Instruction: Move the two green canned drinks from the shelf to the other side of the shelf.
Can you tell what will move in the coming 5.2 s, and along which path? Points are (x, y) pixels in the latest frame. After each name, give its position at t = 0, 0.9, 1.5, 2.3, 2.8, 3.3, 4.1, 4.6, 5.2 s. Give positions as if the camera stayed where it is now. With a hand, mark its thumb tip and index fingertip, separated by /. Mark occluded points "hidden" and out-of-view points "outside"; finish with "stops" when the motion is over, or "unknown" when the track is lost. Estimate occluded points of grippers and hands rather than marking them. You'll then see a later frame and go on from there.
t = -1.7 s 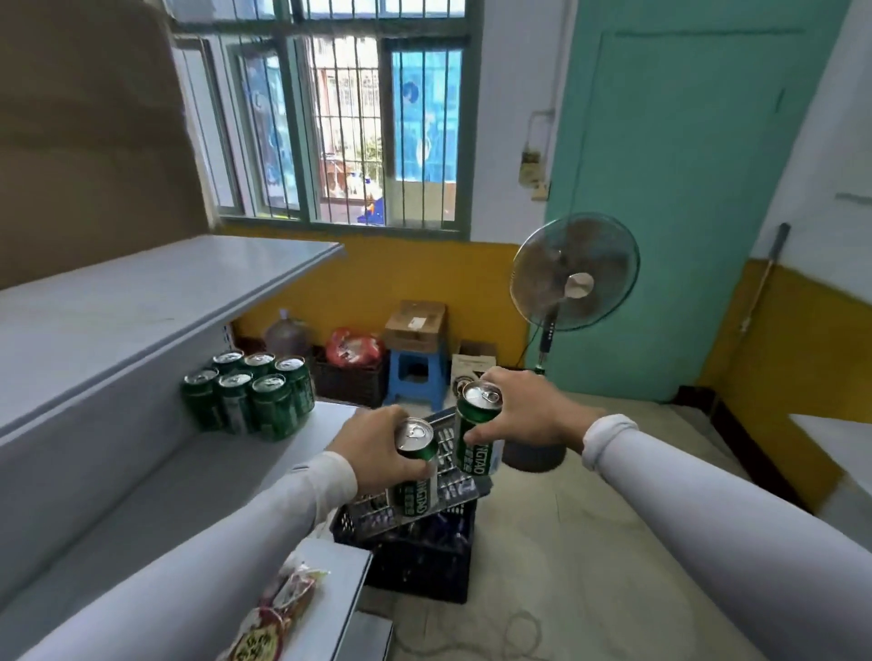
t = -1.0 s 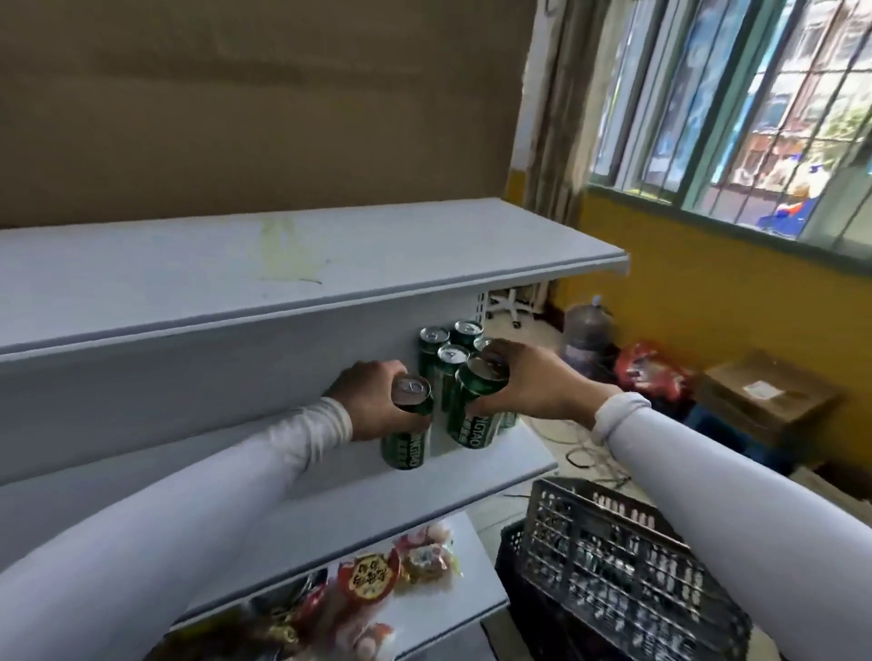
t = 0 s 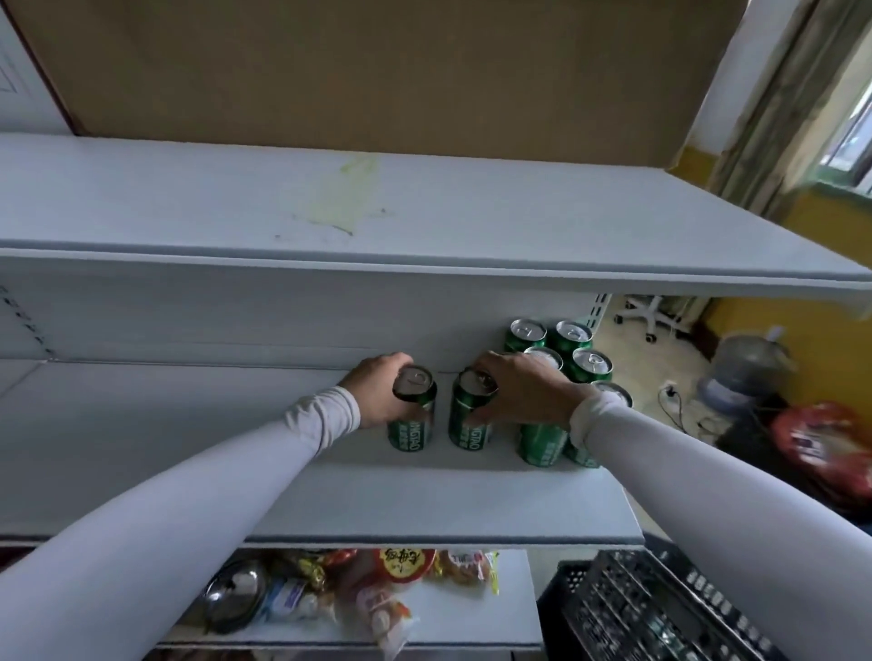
green Tsingtao can: (411, 409) (438, 360) (439, 356) (446, 341) stops
green Tsingtao can: (471, 409) (476, 360) (478, 358) (487, 347) stops
left hand: (430, 412)/(415, 381) (454, 357)/(430, 319) (456, 364)/(436, 329) (294, 399)/(271, 362) outside outside outside outside outside
right hand: (464, 419)/(477, 368) (468, 359)/(478, 317) (473, 363)/(490, 324) (335, 386)/(340, 330) outside outside outside outside outside

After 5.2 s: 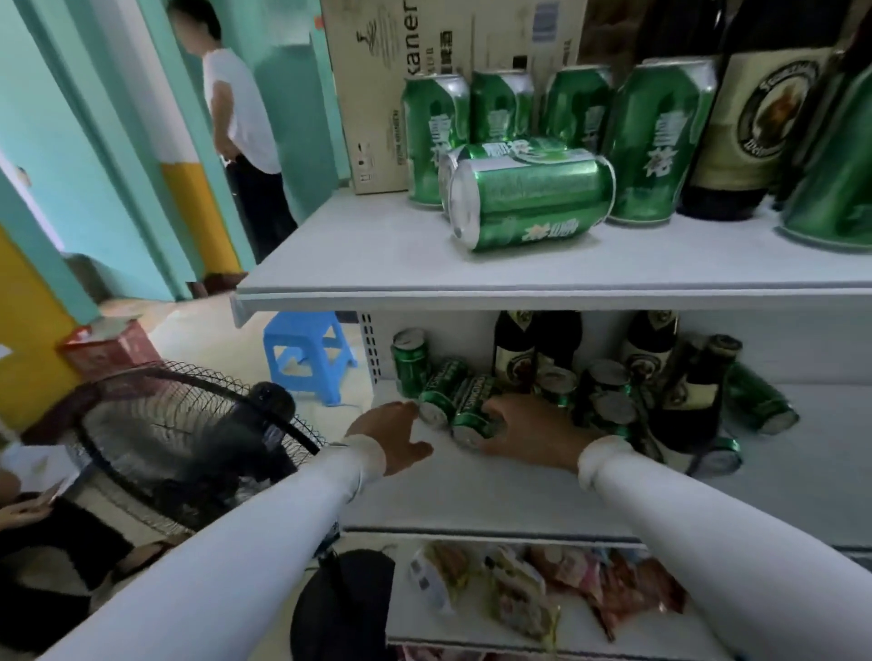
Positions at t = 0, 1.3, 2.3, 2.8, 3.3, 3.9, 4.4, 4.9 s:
green Tsingtao can: (443, 391) (443, 388) (436, 426) (429, 443) outside hidden hidden hidden
green Tsingtao can: (474, 409) (480, 409) (507, 433) (529, 436) outside hidden hidden hidden
left hand: (432, 443)/(416, 407) (444, 418)/(418, 400) (433, 431)/(439, 391) (445, 449)/(434, 418) outside unknown
right hand: (467, 440)/(490, 418) (458, 427)/(480, 436) (489, 435)/(519, 411) (506, 442)/(536, 397) outside unknown

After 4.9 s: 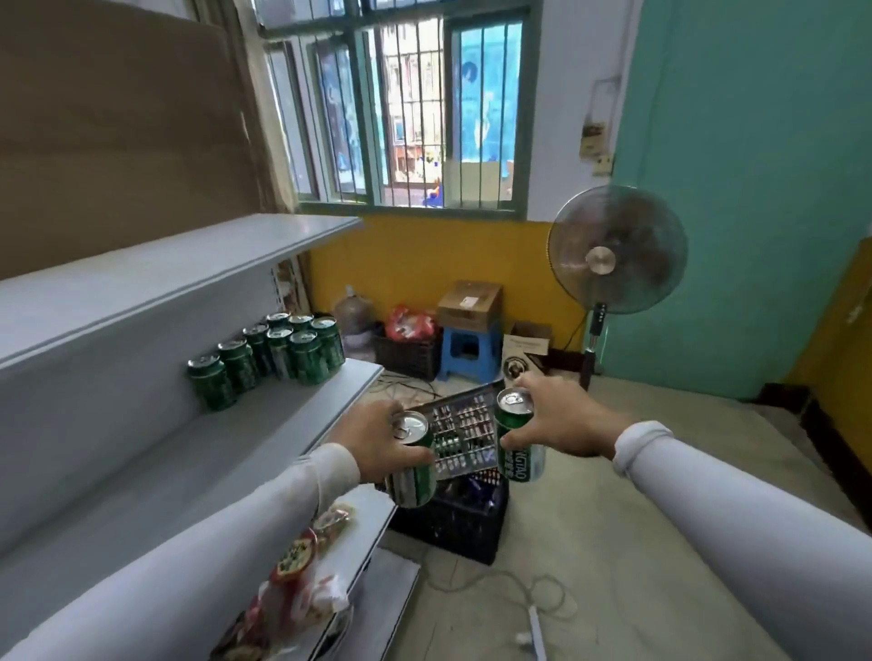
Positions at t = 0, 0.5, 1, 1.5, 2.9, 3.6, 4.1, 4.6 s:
green Tsingtao can: (411, 459) (285, 393) (248, 391) (250, 396) (238, 387) stops
green Tsingtao can: (519, 435) (346, 353) (279, 358) (278, 369) (273, 354) hidden hidden hidden
left hand: (438, 452)/(406, 428) (305, 379)/(279, 370) (266, 372)/(235, 375) (266, 377)/(236, 382) (255, 376)/(216, 375) outside unknown
right hand: (495, 446)/(508, 391) (340, 363)/(336, 327) (277, 368)/(257, 346) (278, 380)/(256, 358) (258, 352)/(242, 335) outside unknown

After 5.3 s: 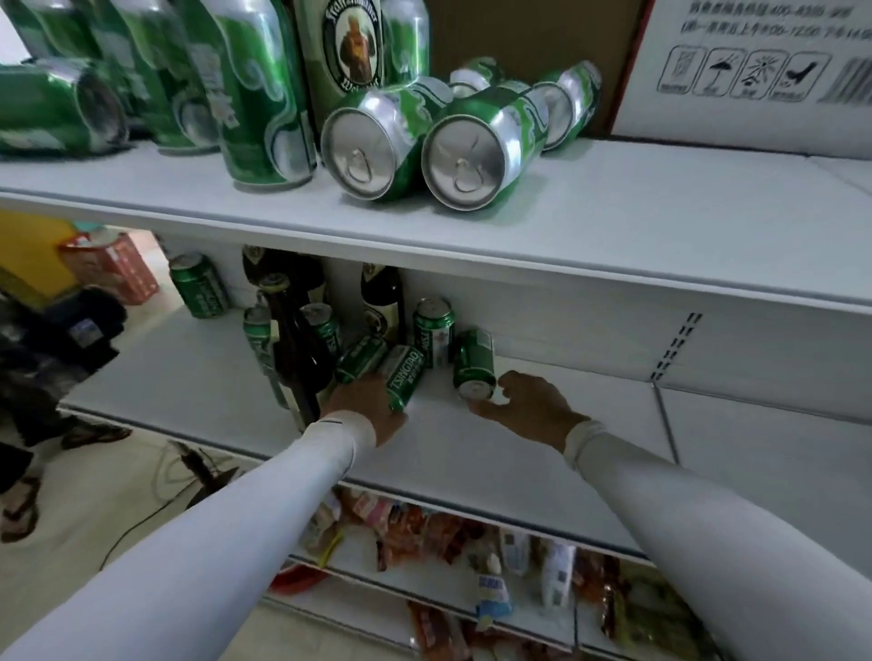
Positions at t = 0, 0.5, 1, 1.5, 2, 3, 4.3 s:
green Tsingtao can: (401, 376) (409, 378) (433, 378) (450, 388) (451, 388) outside outside
green Tsingtao can: (474, 363) (474, 354) (506, 364) (520, 368) (520, 369) outside outside
left hand: (408, 405)/(379, 384) (413, 406)/(370, 384) (429, 384)/(409, 359) (449, 378)/(451, 358) (467, 390)/(452, 345) outside outside
right hand: (468, 402)/(498, 386) (459, 377)/(485, 384) (513, 388)/(523, 361) (504, 350)/(533, 347) (504, 375)/(520, 343) outside outside

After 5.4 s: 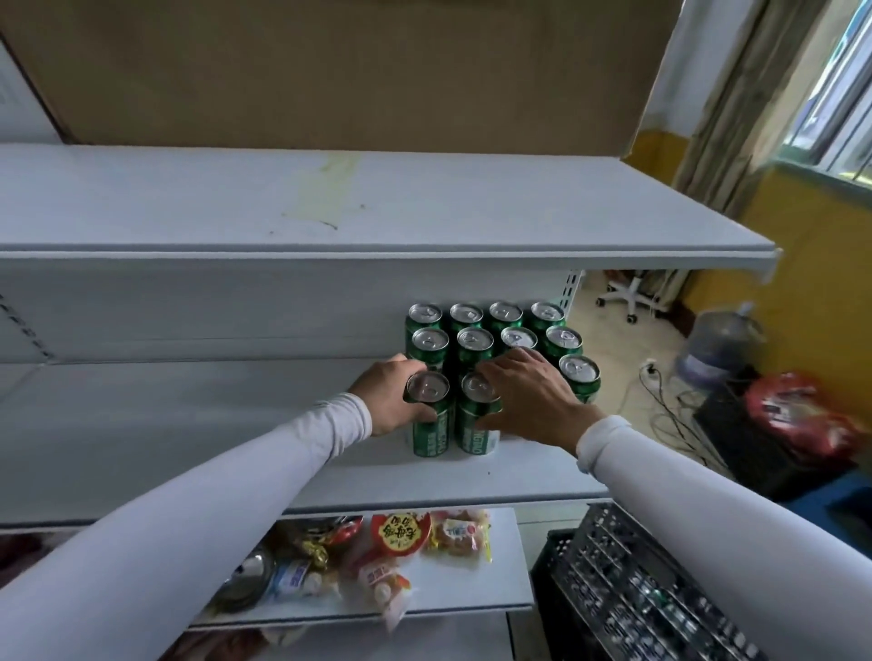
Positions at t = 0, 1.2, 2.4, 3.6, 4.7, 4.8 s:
left hand: (436, 417)/(424, 381) (322, 426)/(309, 386) outside outside outside outside
right hand: (467, 418)/(478, 370) (370, 390)/(384, 361) outside outside outside outside

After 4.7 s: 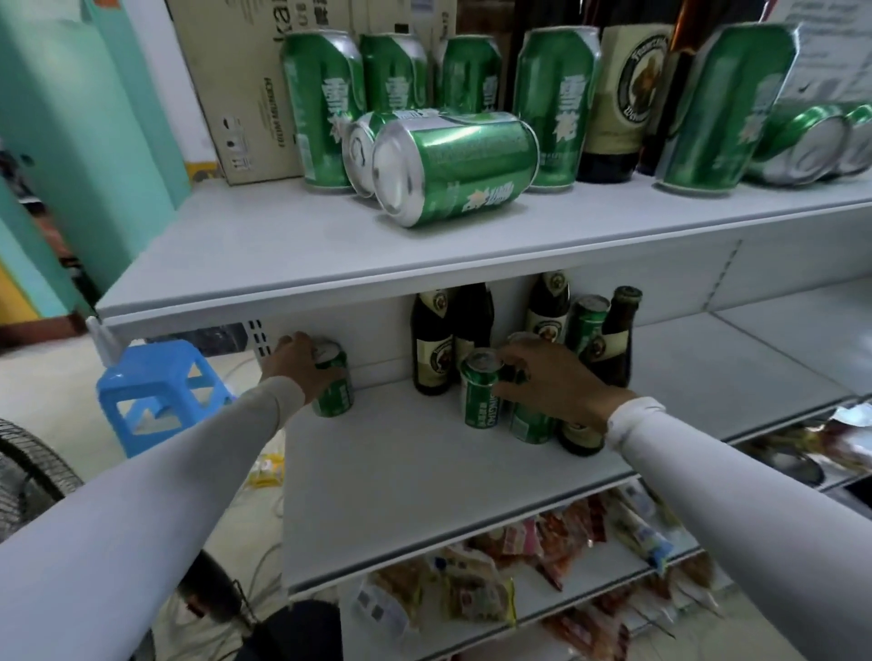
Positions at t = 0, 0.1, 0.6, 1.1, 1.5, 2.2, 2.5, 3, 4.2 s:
green Tsingtao can: (330, 377) (335, 378) (377, 413) (385, 430) (395, 436) (550, 495) outside outside outside
green Tsingtao can: (480, 388) (481, 389) (472, 394) (459, 409) (457, 413) (668, 504) outside outside outside
left hand: (346, 371)/(309, 349) (350, 374)/(317, 352) (369, 415)/(368, 363) (392, 427)/(391, 385) (415, 432)/(387, 377) (590, 516)/(568, 463) outside outside outside
right hand: (493, 382)/(497, 359) (490, 380)/(496, 360) (463, 396)/(477, 369) (456, 417)/(442, 362) (427, 425)/(457, 390) (655, 505)/(692, 465) outside outside outside

